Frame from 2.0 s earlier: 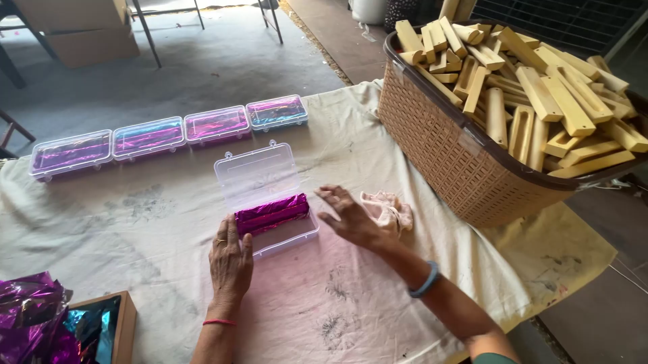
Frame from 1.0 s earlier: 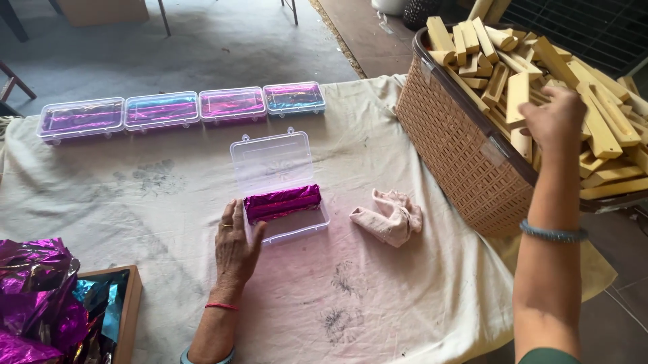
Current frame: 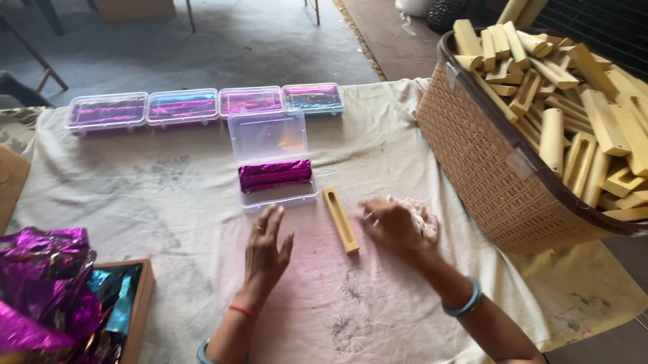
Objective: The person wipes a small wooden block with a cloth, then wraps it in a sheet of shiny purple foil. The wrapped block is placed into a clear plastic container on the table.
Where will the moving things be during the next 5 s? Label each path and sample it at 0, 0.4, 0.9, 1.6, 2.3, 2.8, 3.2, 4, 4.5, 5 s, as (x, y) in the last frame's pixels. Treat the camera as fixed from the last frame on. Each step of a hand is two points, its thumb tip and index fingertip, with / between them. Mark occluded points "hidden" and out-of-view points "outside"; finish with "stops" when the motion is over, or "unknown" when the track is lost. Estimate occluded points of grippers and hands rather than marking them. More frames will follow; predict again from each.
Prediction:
open clear plastic container with purple foil packets: (276, 183) (276, 183) (276, 183) (276, 183) (325, 159) (327, 164) stops
grooved wooden block: hidden hidden (537, 96) (265, 238) (273, 241) (274, 238) (275, 235) (274, 241) (256, 227) (281, 251)
pale pink wiping cloth: (413, 221) (413, 221) (413, 221) (413, 221) (413, 221) (398, 238) (292, 260) (259, 226) (245, 263) (263, 217)
left hand: (291, 234)/(279, 208) (301, 243)/(295, 220) (299, 247)/(297, 228) (251, 231)/(276, 232) (261, 230)/(279, 233) (261, 230)/(282, 229) (260, 227)/(279, 226) (259, 230)/(276, 222) (235, 229)/(274, 214) (278, 241)/(282, 215)
right hand: (356, 216)/(361, 208) (515, 92)/(527, 93) (538, 104)/(542, 102) (324, 224)/(328, 205) (349, 178)/(356, 173) (397, 241)/(407, 220) (312, 257)/(311, 240) (266, 213)/(267, 201) (261, 251)/(258, 228) (274, 205)/(273, 191)

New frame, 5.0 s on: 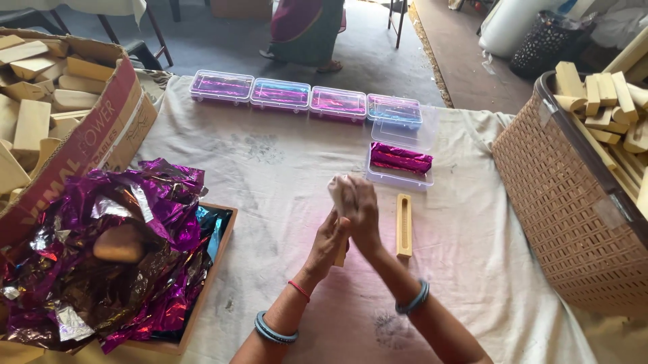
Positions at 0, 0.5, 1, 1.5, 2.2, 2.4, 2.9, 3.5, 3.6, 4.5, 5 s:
grooved wooden block: (404, 224) (404, 224) (404, 224) (404, 224) (404, 224) (404, 224) (404, 224) (404, 224) (404, 224) (359, 222) (329, 223)
grooved wooden block: (342, 233) (347, 240) (346, 233) (332, 219) (350, 256) (352, 250) (300, 221) (324, 221) (328, 222) (331, 215) (331, 215)
pale pink wiping cloth: (339, 195) (354, 208) (355, 210) (326, 238) (364, 228) (367, 224) (307, 251) (403, 206) (415, 203) (378, 214) (336, 248)
left hand: (345, 221)/(347, 203) (365, 238)/(362, 232) (344, 217)/(358, 221) (317, 212)/(334, 218) (365, 242)/(357, 248) (361, 236)/(366, 234) (281, 203)/(301, 210) (314, 210)/(303, 196) (315, 214)/(305, 195) (338, 210)/(342, 203) (313, 198)/(328, 202)
right hand: (345, 190)/(345, 178) (356, 197)/(361, 188) (359, 209)/(360, 194) (326, 237)/(327, 220) (369, 209)/(363, 211) (376, 211)/(366, 212) (305, 264)/(309, 236) (389, 207)/(399, 206) (402, 202)/(414, 206) (368, 213)/(373, 200) (333, 248)/(332, 240)

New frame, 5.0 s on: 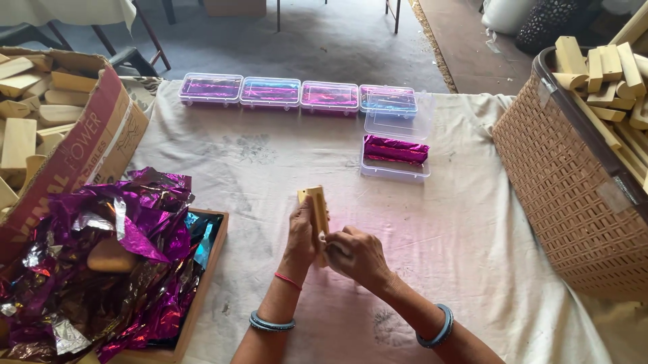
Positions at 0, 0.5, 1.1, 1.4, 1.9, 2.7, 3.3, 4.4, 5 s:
grooved wooden block: (320, 222) (338, 232) (327, 221) (350, 256) (353, 253) (335, 241) (364, 243) (359, 247) (317, 219)
pale pink wiping cloth: (327, 248) (351, 228) (324, 241) (359, 219) (381, 220) (336, 232) (379, 222) (382, 225) (325, 253)
left hand: (305, 197)/(321, 200) (333, 207)/(344, 218) (312, 201)/(330, 200) (335, 216)/(367, 217) (369, 232)/(372, 234) (325, 206)/(336, 196) (367, 230)/(376, 240) (368, 233)/(375, 239) (303, 202)/(318, 207)
right hand: (327, 247)/(326, 239) (345, 224)/(345, 210) (321, 245)/(323, 229) (348, 218)/(355, 203) (379, 202)/(375, 198) (333, 239)/(334, 226) (383, 198)/(379, 200) (389, 196)/(377, 199) (319, 256)/(320, 244)

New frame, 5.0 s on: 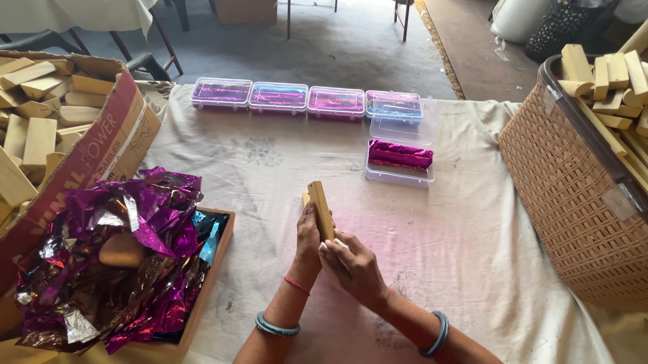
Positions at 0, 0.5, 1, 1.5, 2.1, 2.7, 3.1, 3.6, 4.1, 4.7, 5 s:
grooved wooden block: (323, 217) (352, 252) (353, 243) (353, 242) (333, 226) (348, 254) (351, 255) (312, 220) (320, 218) (352, 252) (353, 245)
pale pink wiping cloth: (330, 251) (362, 220) (370, 220) (372, 219) (339, 251) (362, 222) (370, 230) (326, 248) (327, 259) (373, 220) (379, 221)
left hand: (309, 202)/(324, 206) (349, 219)/(364, 231) (352, 220)/(365, 228) (352, 218)/(367, 226) (329, 205)/(339, 212) (345, 219)/(370, 232) (364, 225)/(370, 235) (293, 201)/(308, 199) (315, 197)/(311, 183) (354, 222)/(366, 223) (354, 217)/(368, 226)
right hand: (324, 254)/(325, 242) (360, 217)/(361, 211) (372, 209)/(372, 210) (368, 214)/(369, 211) (337, 248)/(335, 236) (356, 221)/(359, 217) (377, 208)/(368, 210) (329, 256)/(330, 232) (322, 265)/(321, 242) (359, 218)/(366, 212) (380, 202)/(382, 196)

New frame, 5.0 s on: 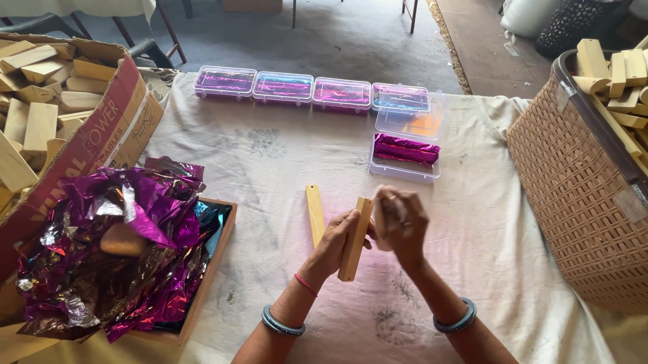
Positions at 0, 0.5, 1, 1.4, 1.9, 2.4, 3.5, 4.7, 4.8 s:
grooved wooden block: (355, 240) (333, 220) (350, 251) (346, 236) (303, 215) (292, 215) (323, 222) (328, 221) (329, 221)
pale pink wiping cloth: (383, 216) (333, 246) (379, 235) (360, 231) (327, 253) (446, 249) stops
left hand: (357, 212)/(370, 222) (319, 196)/(336, 202) (376, 227)/(371, 238) (337, 201)/(357, 209) (273, 185)/(290, 183) (274, 186)/(283, 185) (312, 193)/(325, 186) (328, 197)/(332, 194) (330, 199)/(335, 200)
right hand: (384, 198)/(386, 191) (326, 250)/(324, 241) (380, 203)/(377, 215) (357, 219)/(358, 211) (324, 257)/(323, 245) (350, 232)/(357, 212) (334, 235)/(333, 215) (332, 246)/(329, 231) (331, 246)/(329, 234)

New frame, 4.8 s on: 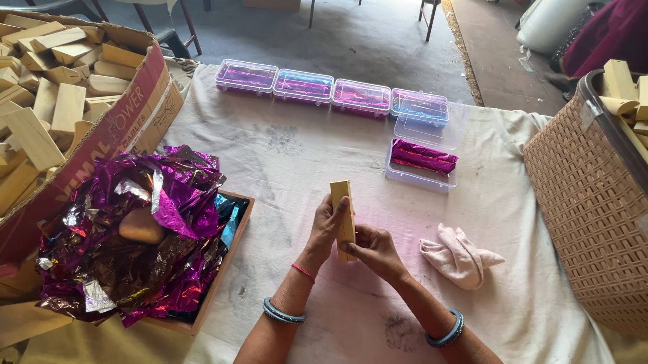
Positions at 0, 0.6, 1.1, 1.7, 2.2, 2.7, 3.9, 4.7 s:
grooved wooden block: (342, 221) (335, 219) (335, 223) (335, 219) (329, 225) (336, 227) (343, 225) (351, 222)
grooved wooden block: (349, 219) (346, 217) (344, 223) (343, 217) (337, 226) (345, 227) (349, 221) (362, 220)
pale pink wiping cloth: (459, 257) (454, 255) (377, 247) (339, 230) (353, 256) (351, 223) (419, 252) (419, 252)
left hand: (345, 200)/(348, 201) (329, 192)/(342, 200) (313, 194)/(345, 203) (317, 196)/(344, 198) (332, 196)/(346, 199) (339, 199)/(353, 203) (321, 194)/(336, 189) (335, 202)/(365, 213)
right hand: (342, 246)/(340, 234) (451, 253)/(467, 224) (382, 259)/(374, 254) (335, 243)/(333, 226) (349, 262)/(355, 246) (350, 212)/(355, 201) (347, 253)/(361, 224) (363, 251)/(377, 227)

